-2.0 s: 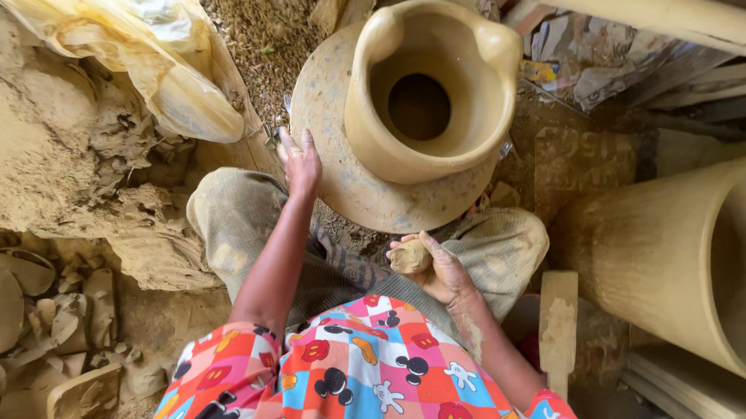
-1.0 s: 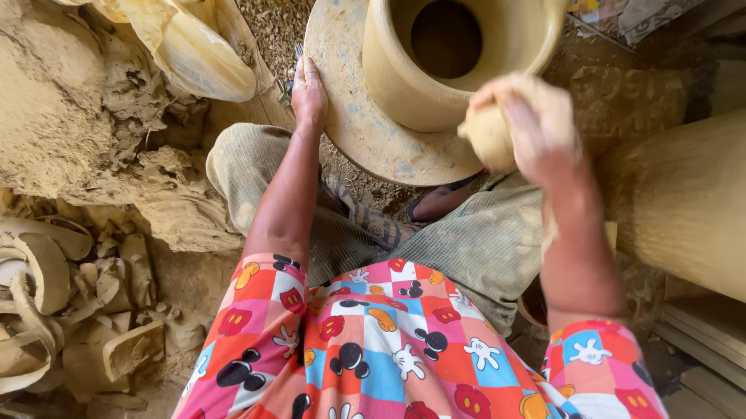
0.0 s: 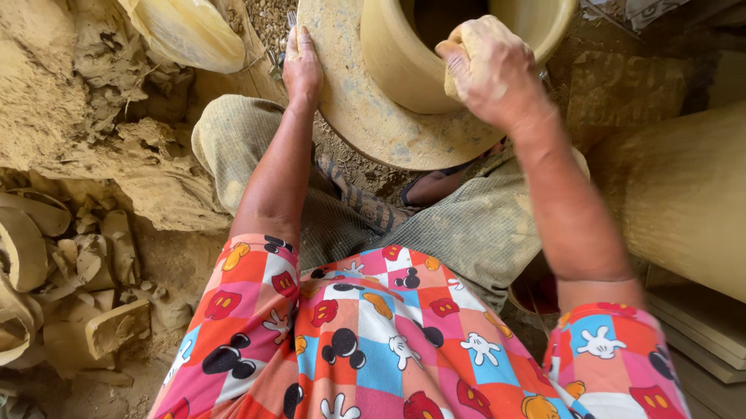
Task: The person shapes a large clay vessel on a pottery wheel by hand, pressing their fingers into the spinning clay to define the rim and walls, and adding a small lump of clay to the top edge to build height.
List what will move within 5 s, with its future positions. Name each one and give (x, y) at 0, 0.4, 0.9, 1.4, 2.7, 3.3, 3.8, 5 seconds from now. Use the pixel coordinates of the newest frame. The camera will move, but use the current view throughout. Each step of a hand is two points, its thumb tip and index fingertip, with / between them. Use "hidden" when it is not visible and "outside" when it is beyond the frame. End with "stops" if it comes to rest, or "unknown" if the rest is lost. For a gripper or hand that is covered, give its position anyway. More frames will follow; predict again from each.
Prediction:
small lump of clay: (464, 65) (447, 82) (470, 64) (481, 65) (469, 65) (467, 67) (468, 62) (460, 80)
left hand: (304, 36)/(294, 28) (293, 48)/(286, 48) (307, 25)/(299, 22) (310, 23)/(303, 33) (318, 32)/(298, 33) (322, 30)/(296, 33) (319, 33)/(302, 39) (311, 40)/(292, 41)
right hand: (442, 47)/(453, 51) (425, 126)/(440, 63) (461, 110)/(464, 29) (463, 101)/(467, 35) (461, 100)/(455, 38) (470, 103)/(463, 36) (450, 103)/(466, 37) (449, 26)/outside

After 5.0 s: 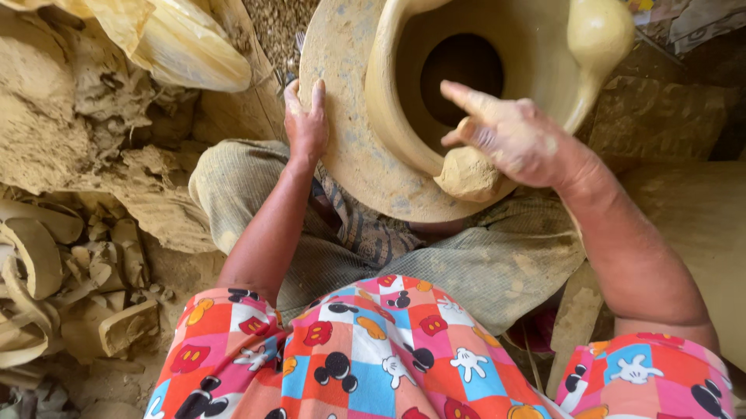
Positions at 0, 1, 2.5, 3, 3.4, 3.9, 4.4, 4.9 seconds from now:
small lump of clay: (469, 172) (461, 157) (477, 163) (478, 164) (487, 163) (482, 164) (489, 168) (478, 165)
right hand: (462, 127)/(447, 83) (477, 133)/(470, 94) (427, 159)/(483, 103) (424, 182)/(454, 138) (438, 151)/(487, 125) (437, 164)/(467, 128) (449, 169)/(510, 96) (570, 192)/(594, 119)

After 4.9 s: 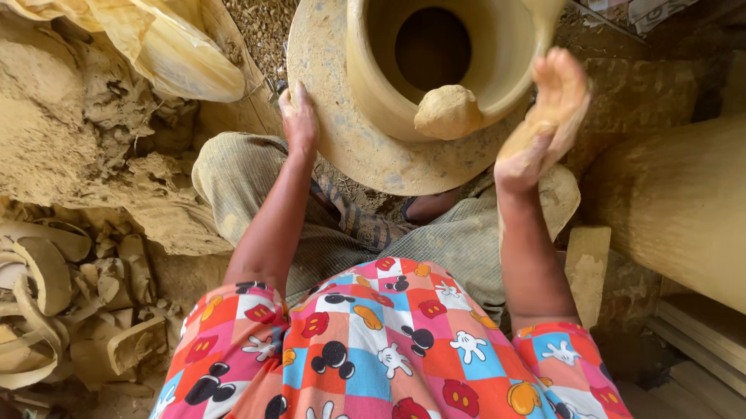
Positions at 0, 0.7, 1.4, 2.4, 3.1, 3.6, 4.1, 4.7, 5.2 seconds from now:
clay vessel with knobbed rim: (448, 45) (448, 45) (448, 45) (448, 45) (448, 45) (438, 53) (442, 47) (438, 48) (424, 50)
small lump of clay: (448, 112) (448, 112) (433, 113) (432, 118) (437, 104) (437, 104) (476, 104) (510, 96) (524, 80)
left hand: (298, 85)/(288, 89) (305, 85)/(296, 88) (307, 78)/(296, 82) (310, 69)/(300, 73) (306, 72)/(296, 75) (307, 98)/(295, 99) (286, 85)/(282, 93) (291, 85)/(293, 87) (287, 85)/(285, 88)
right hand: (540, 131)/(555, 61) (419, 160)/(469, 83) (445, 156)/(467, 90) (493, 161)/(487, 126) (463, 180)/(479, 88) (438, 156)/(509, 87) (422, 166)/(455, 103) (456, 154)/(488, 91) (495, 155)/(506, 103)

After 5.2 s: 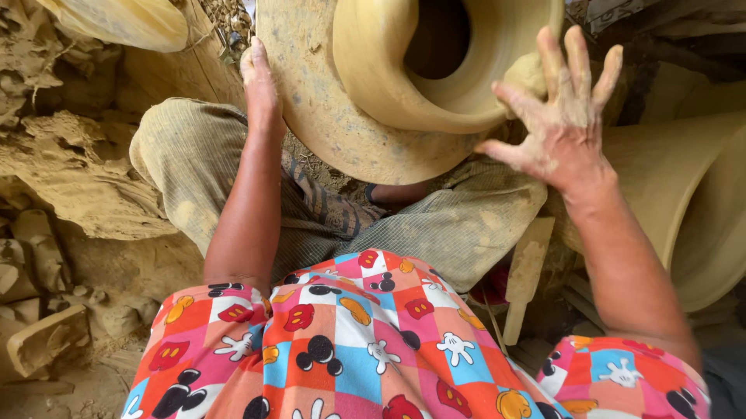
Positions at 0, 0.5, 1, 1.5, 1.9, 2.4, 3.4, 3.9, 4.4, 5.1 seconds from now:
round pottery wheel: (375, 70) (378, 77) (382, 70) (377, 68) (372, 60) (359, 48) (361, 45) (361, 49) (363, 60) (366, 50)
clay vessel with knobbed rim: (445, 37) (430, 24) (424, 11) (425, 17) (442, 21) (454, 26) (436, 11) (441, 14) (444, 24) (440, 12)
small lump of clay: (527, 79) (524, 55) (539, 51) (540, 33) (540, 49) (530, 61) (493, 85) (443, 105) (433, 109) (491, 89)
left hand: (255, 46)/(248, 48) (265, 49)/(256, 53) (270, 45)/(256, 51) (271, 47)/(263, 53) (264, 24)/(248, 35) (244, 14)/(243, 21) outside outside outside outside
right hand: (485, 151)/(503, 99) (495, 153)/(505, 81) (507, 162)/(510, 96) (516, 123)/(522, 51) (476, 149)/(496, 84) (462, 151)/(526, 76) (487, 152)/(555, 71) (412, 171)/(444, 81) (437, 176)/(445, 114) (474, 140)/(492, 69)

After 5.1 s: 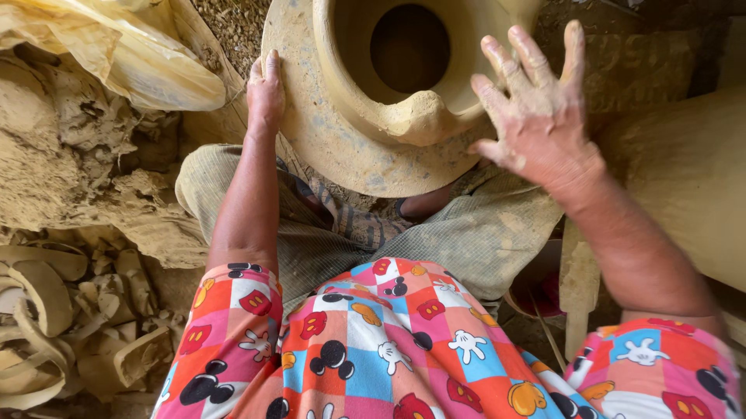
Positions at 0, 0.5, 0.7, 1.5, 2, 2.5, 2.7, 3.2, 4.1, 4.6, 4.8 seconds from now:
round pottery wheel: (380, 84) (384, 84) (388, 96) (372, 82) (391, 72) (391, 72) (391, 72) (385, 87) (377, 84) stops
clay vessel with knobbed rim: (421, 45) (430, 44) (438, 55) (419, 41) (426, 16) (426, 32) (430, 40) (445, 43) (444, 42) (440, 39) (439, 38)
small lump of clay: (422, 118) (422, 118) (422, 118) (422, 118) (550, 75) (529, 55) (501, 52) outside outside outside outside
left hand: (272, 53)/(260, 56) (279, 93)/(282, 101) (274, 89)/(275, 97) (261, 84)/(248, 82) (452, 116)/(444, 8) (316, 74)/outside (251, 32)/(244, 51) (304, 89)/(289, 99) (304, 91)/(287, 103) (307, 98)/(291, 108) (308, 102)/(294, 111)
right hand: (477, 155)/(483, 86) (484, 162)/(519, 58) (483, 168)/(500, 74) (658, 56)/outside (601, 46)/outside (527, 36)/outside (481, 75)/outside (522, 37)/outside outside outside outside

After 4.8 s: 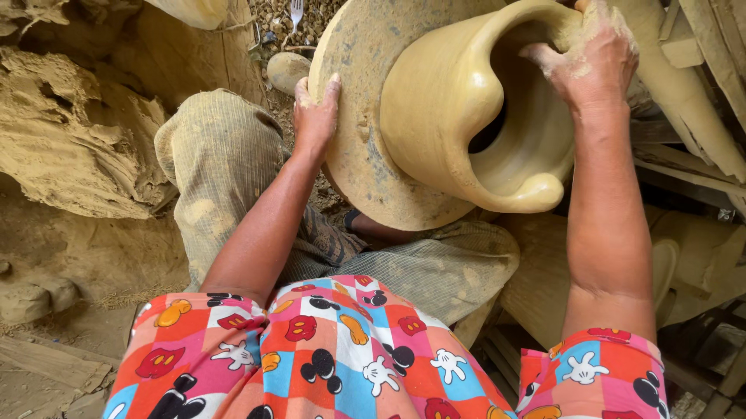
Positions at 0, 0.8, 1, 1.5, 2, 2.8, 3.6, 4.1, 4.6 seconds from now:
small lump of clay: (574, 30) hidden hidden hidden hidden (576, 80) (576, 156) (560, 170) hidden
left hand: (336, 78)/(305, 72) (337, 88)/(320, 86) (335, 80)/(318, 81) (336, 87)/(310, 81) (335, 85)/(314, 81) (341, 86)/(308, 77) (343, 71)/(314, 54) (350, 79)/(310, 60) (351, 84)/(307, 61)
right hand: (539, 50)/(576, 14) (543, 29)/(572, 16) (544, 38)/(576, 19) (536, 53)/(592, 13) (549, 71)/(583, 36) (561, 125)/(606, 36) (563, 199)/(581, 119) (550, 215)/(568, 140) (540, 216)/(564, 166)

